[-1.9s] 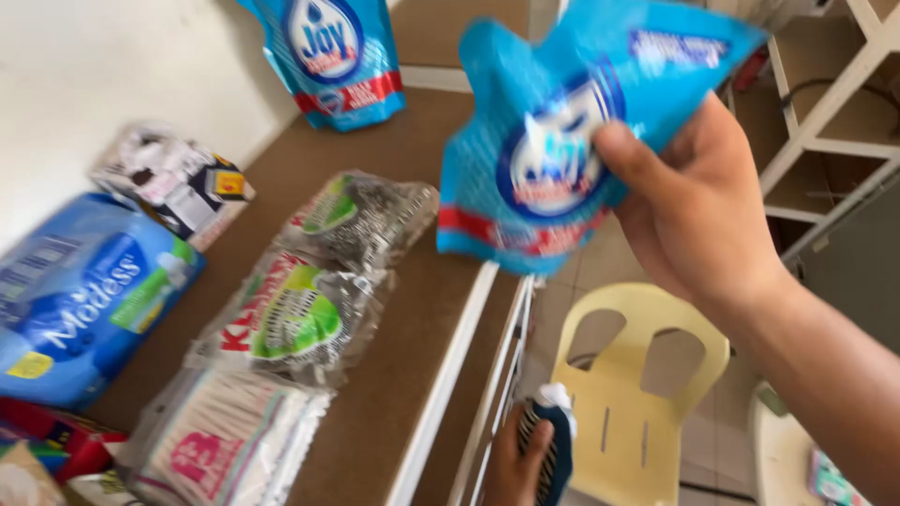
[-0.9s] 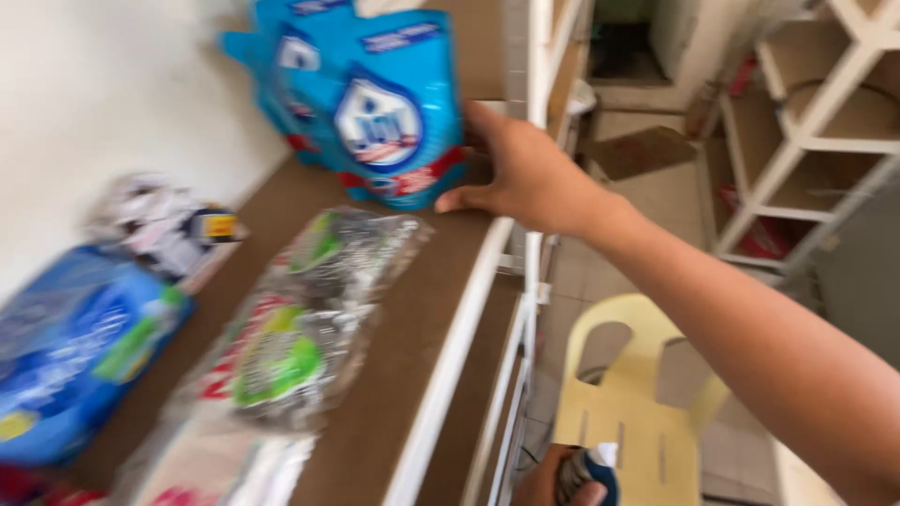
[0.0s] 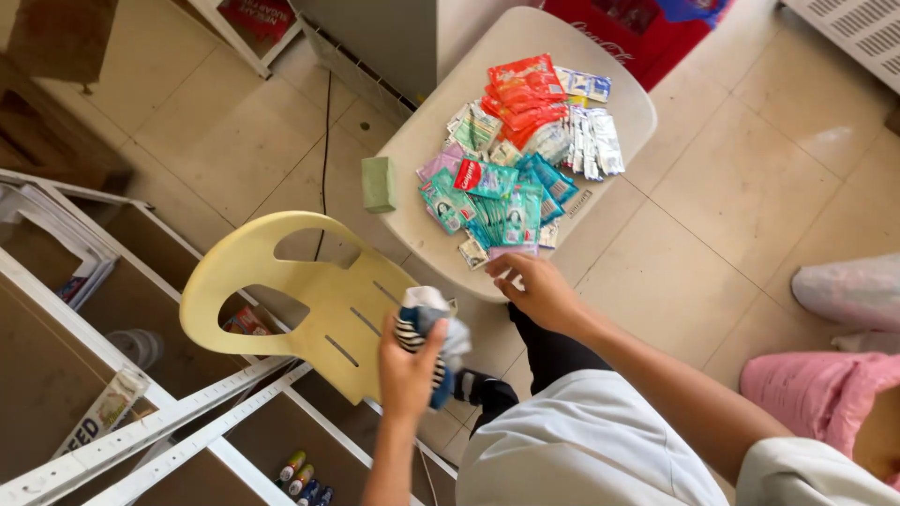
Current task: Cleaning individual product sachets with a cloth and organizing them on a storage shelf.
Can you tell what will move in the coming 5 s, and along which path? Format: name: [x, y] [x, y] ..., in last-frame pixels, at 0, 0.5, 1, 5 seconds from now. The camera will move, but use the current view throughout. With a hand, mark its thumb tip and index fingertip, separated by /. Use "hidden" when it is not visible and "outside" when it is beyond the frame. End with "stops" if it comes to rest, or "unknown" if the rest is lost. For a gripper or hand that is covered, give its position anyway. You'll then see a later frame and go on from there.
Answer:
round striped cloth with blue and white edge: [426, 340] [449, 201] [487, 169] [361, 314]
left hand: [443, 324]/[426, 319] [454, 201]/[442, 197] [373, 180]/[362, 167] unknown
right hand: [500, 281]/[490, 269] [497, 185]/[482, 169] [490, 156]/[486, 161] [365, 304]/[363, 307]

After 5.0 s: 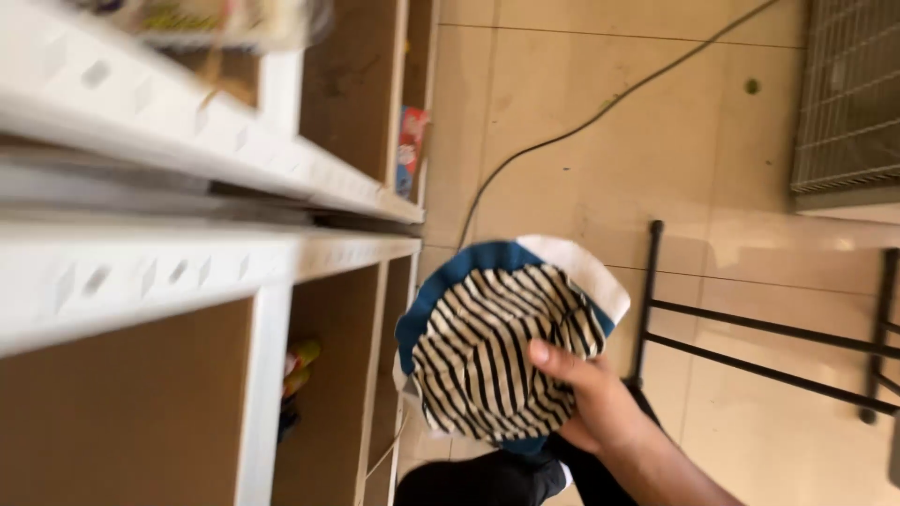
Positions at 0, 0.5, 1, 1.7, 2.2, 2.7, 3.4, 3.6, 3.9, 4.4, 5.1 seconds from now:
round striped cloth with blue and white edge: [503, 344] [439, 498] outside outside outside outside outside outside outside outside outside
beige folding table: outside outside outside outside outside outside outside outside outside [832, 266] [832, 266]
right hand: [537, 355]/[511, 327] [567, 489]/[455, 415] outside outside outside outside outside outside outside outside outside

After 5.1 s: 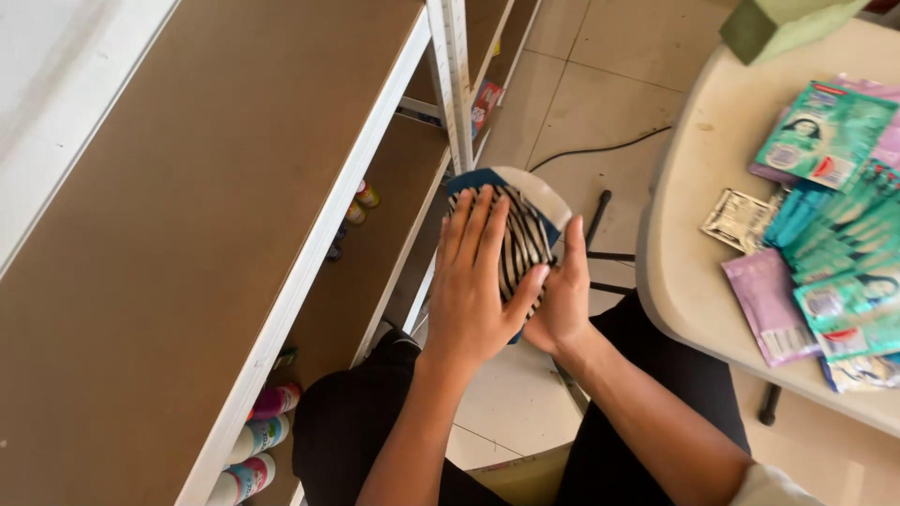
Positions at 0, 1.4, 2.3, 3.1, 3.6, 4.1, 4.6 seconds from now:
round striped cloth with blue and white edge: [512, 236] [498, 263] [497, 256] [506, 254] [504, 260] [511, 258] [520, 249]
teal Colgate sachet: hidden [512, 251] [524, 266] [534, 262] [535, 285] [542, 293] [554, 285]
left hand: [544, 262]/[503, 196] [519, 279]/[495, 226] [517, 284]/[495, 222] [526, 283]/[508, 221] [521, 292]/[508, 229] [524, 286]/[517, 229] [540, 296]/[536, 229]
right hand: [578, 211]/[502, 216] [568, 238]/[498, 248] [573, 245]/[505, 243] [583, 233]/[513, 236] [576, 240]/[507, 247] [583, 247]/[513, 246] [605, 242]/[529, 242]

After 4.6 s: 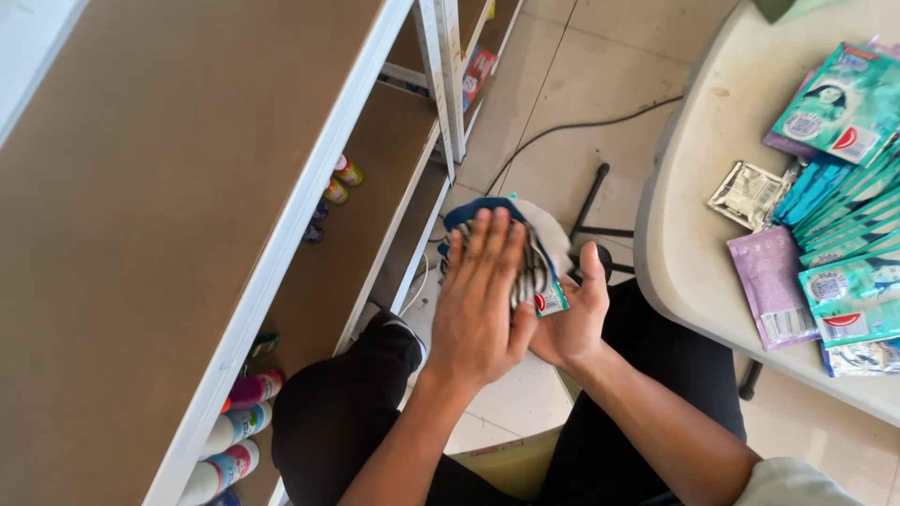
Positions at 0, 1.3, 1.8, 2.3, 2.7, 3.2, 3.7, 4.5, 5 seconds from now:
round striped cloth with blue and white edge: [509, 250] [507, 261] [485, 270] [525, 315] [532, 324] [505, 295] [500, 294] [496, 296] [494, 305]
teal Colgate sachet: [544, 288] [507, 207] [511, 200] [557, 220] [563, 241] [520, 233] [519, 271] [512, 265] [523, 267]
left hand: [530, 301]/[526, 230] [538, 286]/[555, 264] [539, 388]/[526, 316] outside outside [557, 344]/[540, 275] [538, 313]/[529, 258] [520, 307]/[550, 311] [516, 315]/[544, 324]
right hand: [599, 244]/[518, 240] [602, 217]/[503, 214] [543, 253]/[511, 238] [601, 304]/[537, 277] [602, 311]/[542, 276] [587, 265]/[523, 258] [581, 256]/[518, 266] [596, 261]/[499, 255] [614, 253]/[524, 241]

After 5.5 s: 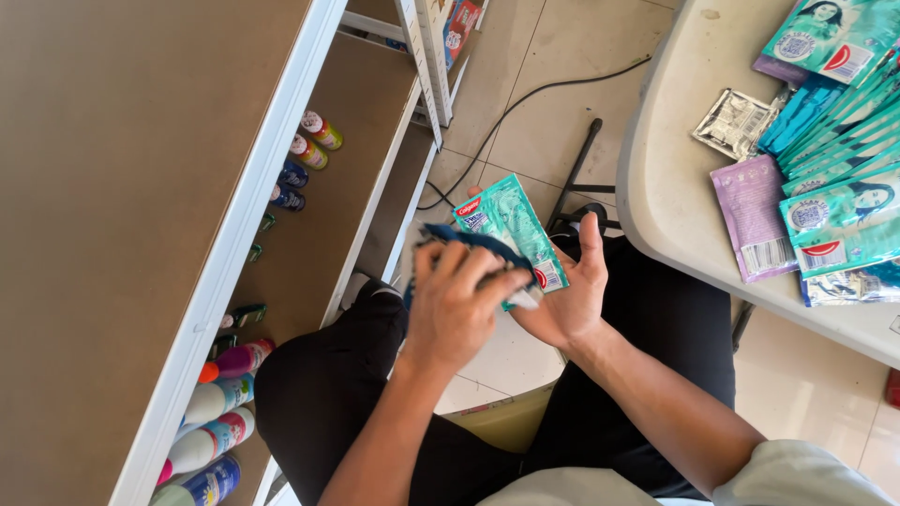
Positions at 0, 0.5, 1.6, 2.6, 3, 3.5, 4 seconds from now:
round striped cloth with blue and white edge: [467, 264] [441, 255] [441, 231] [437, 239] [450, 241] [426, 228] [453, 228]
teal Colgate sachet: [510, 236] [503, 253] [494, 263] [498, 258] [499, 278] [487, 277] [503, 276]
left hand: [505, 269]/[522, 276] [468, 260]/[498, 257] [442, 227]/[450, 229] [463, 241]/[453, 239] [476, 246]/[466, 249] [453, 231]/[448, 235] [481, 244]/[480, 239]
right hand: [601, 211]/[509, 213] [581, 224]/[493, 222] [522, 259]/[476, 218] [522, 265]/[488, 215] [513, 264]/[478, 223] [526, 242]/[465, 239] [548, 228]/[475, 235]

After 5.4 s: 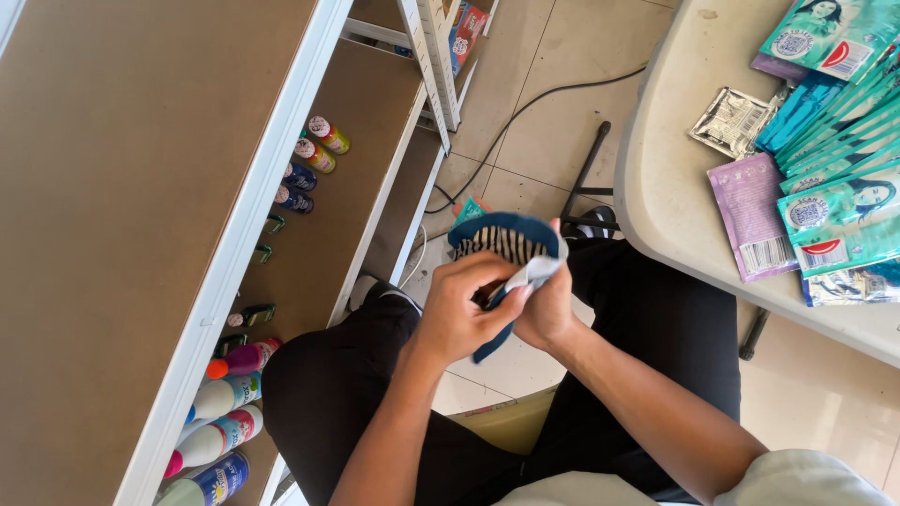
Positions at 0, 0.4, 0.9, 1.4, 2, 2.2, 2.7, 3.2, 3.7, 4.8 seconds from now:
round striped cloth with blue and white edge: [509, 260] [498, 251] [492, 274] [506, 285] [489, 280] [463, 256] [452, 239] [512, 269] [436, 219] [484, 273]
teal Colgate sachet: [475, 218] [523, 274] [518, 250] [515, 241] [518, 262] [504, 274] [505, 279] [478, 223] [494, 272] [508, 264]
left hand: [529, 287]/[526, 283] [519, 263]/[517, 264] [507, 254]/[498, 265] [520, 270]/[505, 287] [497, 256]/[488, 269] [474, 230]/[465, 246] [479, 235]/[477, 235] [537, 280]/[535, 276] [435, 212]/[429, 205] [493, 241]/[491, 228]
right hand: [565, 212]/[476, 211] [568, 220]/[479, 235] [559, 223]/[494, 233] [546, 252]/[518, 249] [540, 267]/[504, 250] [537, 252]/[485, 222] [544, 237]/[472, 236] [559, 211]/[481, 203] [523, 255]/[481, 253] [515, 247]/[486, 196]

